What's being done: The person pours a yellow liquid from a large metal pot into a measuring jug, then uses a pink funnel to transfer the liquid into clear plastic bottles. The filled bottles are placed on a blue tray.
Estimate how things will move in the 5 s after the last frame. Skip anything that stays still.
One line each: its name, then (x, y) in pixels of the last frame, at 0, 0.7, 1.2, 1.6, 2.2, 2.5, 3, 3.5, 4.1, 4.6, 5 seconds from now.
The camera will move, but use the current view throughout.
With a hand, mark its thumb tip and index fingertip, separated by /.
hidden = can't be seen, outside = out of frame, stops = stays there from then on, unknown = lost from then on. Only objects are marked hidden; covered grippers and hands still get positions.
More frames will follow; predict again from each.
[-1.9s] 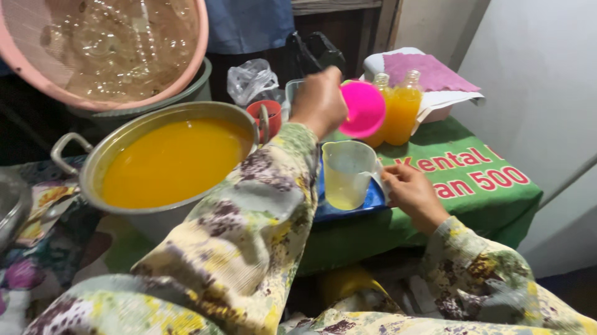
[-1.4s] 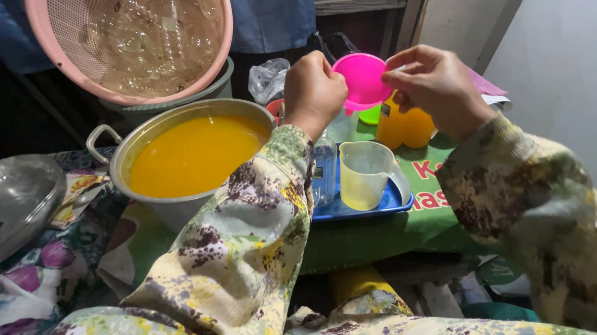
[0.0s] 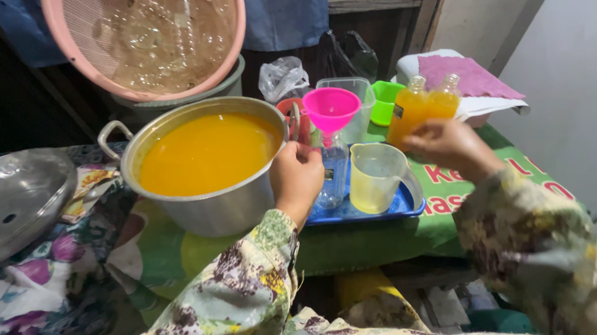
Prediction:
pink plastic funnel: (331, 110) (331, 110) (331, 110) (331, 110) (331, 110) (331, 110) (331, 110) (331, 110) (331, 110) (331, 110) (335, 122)
translucent plastic measuring jug: (376, 178) (402, 160) (305, 35) (209, 114) (220, 145) (225, 148) (229, 160) (228, 148) (249, 58) (342, 68) (409, 75)
left hand: (317, 149)/(311, 156) (372, 183)/(367, 191) (223, 127)/(219, 130) (168, 146)/(155, 143) (191, 133)/(167, 115) (195, 144)/(169, 129) (196, 144)/(169, 131) (192, 141)/(157, 124) (216, 135)/(209, 130) (331, 140)/(305, 123) (326, 119)/(312, 114)
right hand: (401, 141)/(408, 140) (440, 163)/(431, 166) outside/(391, 9) (244, 102)/(247, 112) (239, 148)/(236, 152) (234, 152)/(231, 151) (230, 148)/(229, 149) (254, 117)/(253, 123) (301, 9)/(297, 19) unknown

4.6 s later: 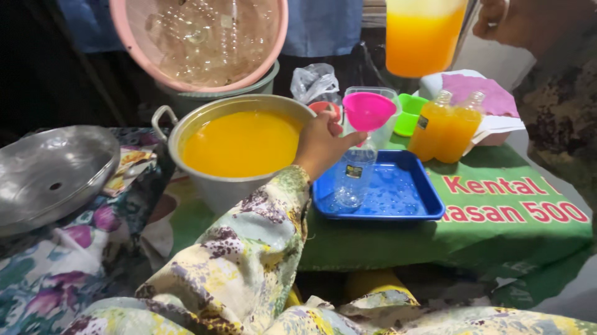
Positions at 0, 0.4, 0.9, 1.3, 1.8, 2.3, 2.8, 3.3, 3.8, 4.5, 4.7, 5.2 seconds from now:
translucent plastic measuring jug: (383, 66) (447, 77) (441, 86) (440, 87) (436, 90) (436, 94) (439, 106) (434, 106) (434, 103) (433, 99) (432, 98) (427, 98)
left hand: (365, 135)/(339, 117) (361, 115)/(346, 109) (349, 111)/(345, 113) (344, 110)/(340, 113) (346, 107)/(343, 106) (345, 108)/(342, 106) (348, 109)/(346, 108) (346, 109)/(344, 108) stops

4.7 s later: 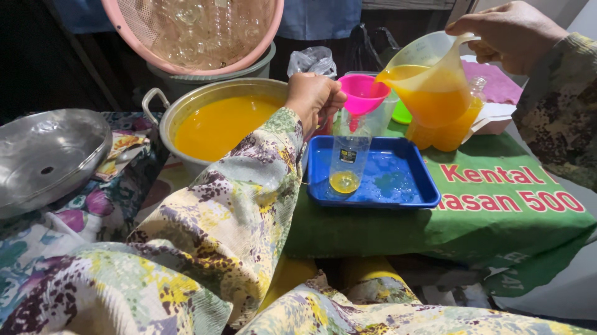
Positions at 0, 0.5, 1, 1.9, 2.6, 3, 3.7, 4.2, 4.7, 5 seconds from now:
translucent plastic measuring jug: (430, 80) (425, 80) (421, 80) (404, 6) (302, 35) (298, 54) (293, 62) (292, 70) (299, 80) (303, 85)
left hand: (340, 90)/(338, 87) (338, 90)/(338, 88) (334, 86)/(336, 91) outside (294, 13)/(295, 25) (275, 21)/(279, 36) (261, 25)/(258, 37) (263, 23)/(258, 32) (277, 31)/(273, 39) (287, 38)/(282, 42)
right hand: (460, 33)/(458, 39) (456, 34)/(447, 34) (475, 51)/(443, 32) unknown

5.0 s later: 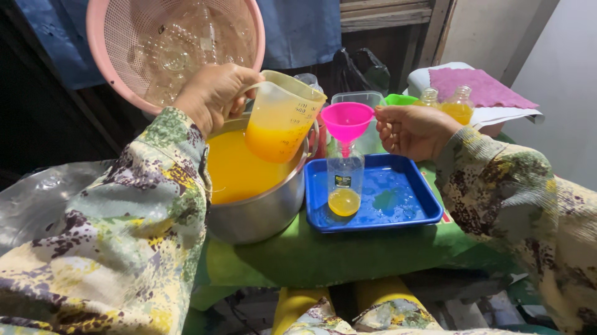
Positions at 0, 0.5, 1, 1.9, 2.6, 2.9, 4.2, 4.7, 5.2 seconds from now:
left hand: (261, 77)/(256, 82) (269, 75)/(263, 82) (271, 81)/(264, 88) (275, 77)/(271, 83) (276, 76)/(273, 82) stops
right hand: (377, 111)/(382, 117) (376, 110)/(381, 116) (376, 110)/(382, 117) (374, 109)/(378, 117) (372, 109)/(377, 117) (372, 111)/(377, 119) (374, 112)/(378, 120) (375, 112)/(378, 120) (372, 156)/(379, 152)

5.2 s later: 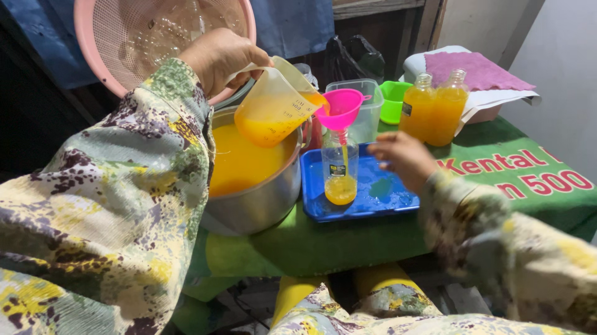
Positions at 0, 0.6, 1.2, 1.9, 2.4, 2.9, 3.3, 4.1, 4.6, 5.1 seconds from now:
left hand: (266, 63)/(265, 67) (266, 53)/(266, 57) (269, 52)/(267, 58) (270, 52)/(269, 57) (270, 55)/(267, 58) (273, 56)/(270, 63) (272, 50)/(270, 54) (278, 50)/(272, 58) (275, 46)/(270, 54) (276, 49)/(270, 59)
right hand: (367, 142)/(375, 138) (329, 189)/(351, 162) stops

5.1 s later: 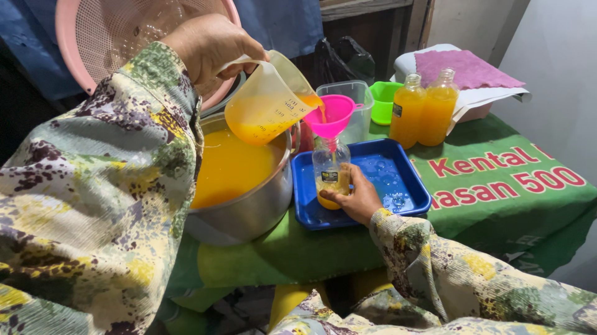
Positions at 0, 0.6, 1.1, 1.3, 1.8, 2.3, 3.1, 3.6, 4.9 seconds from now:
pink plastic funnel: (329, 115) (329, 115) (329, 115) (329, 115) (329, 115) (329, 107) (343, 97) (379, 132) (389, 176)
translucent plastic measuring jug: (269, 100) (267, 101) (265, 101) (265, 102) (266, 105) (265, 110) (266, 117) (261, 120) (257, 126)
left hand: (263, 53)/(257, 64) (261, 59)/(260, 61) (260, 56)/(253, 63) (259, 57)/(254, 62) (246, 62)/(242, 71) (234, 79)/(234, 88) (236, 92)/(237, 98) (234, 92)/(233, 102) (242, 90)/(238, 97)
right hand: (322, 193)/(341, 166) (322, 193)/(343, 166) (322, 193)/(341, 166) (322, 194)/(342, 167) (364, 102)/(362, 108) (356, 89)/(354, 88) (375, 93)/(374, 87) (405, 125)/(404, 121) (318, 179)/(343, 141)

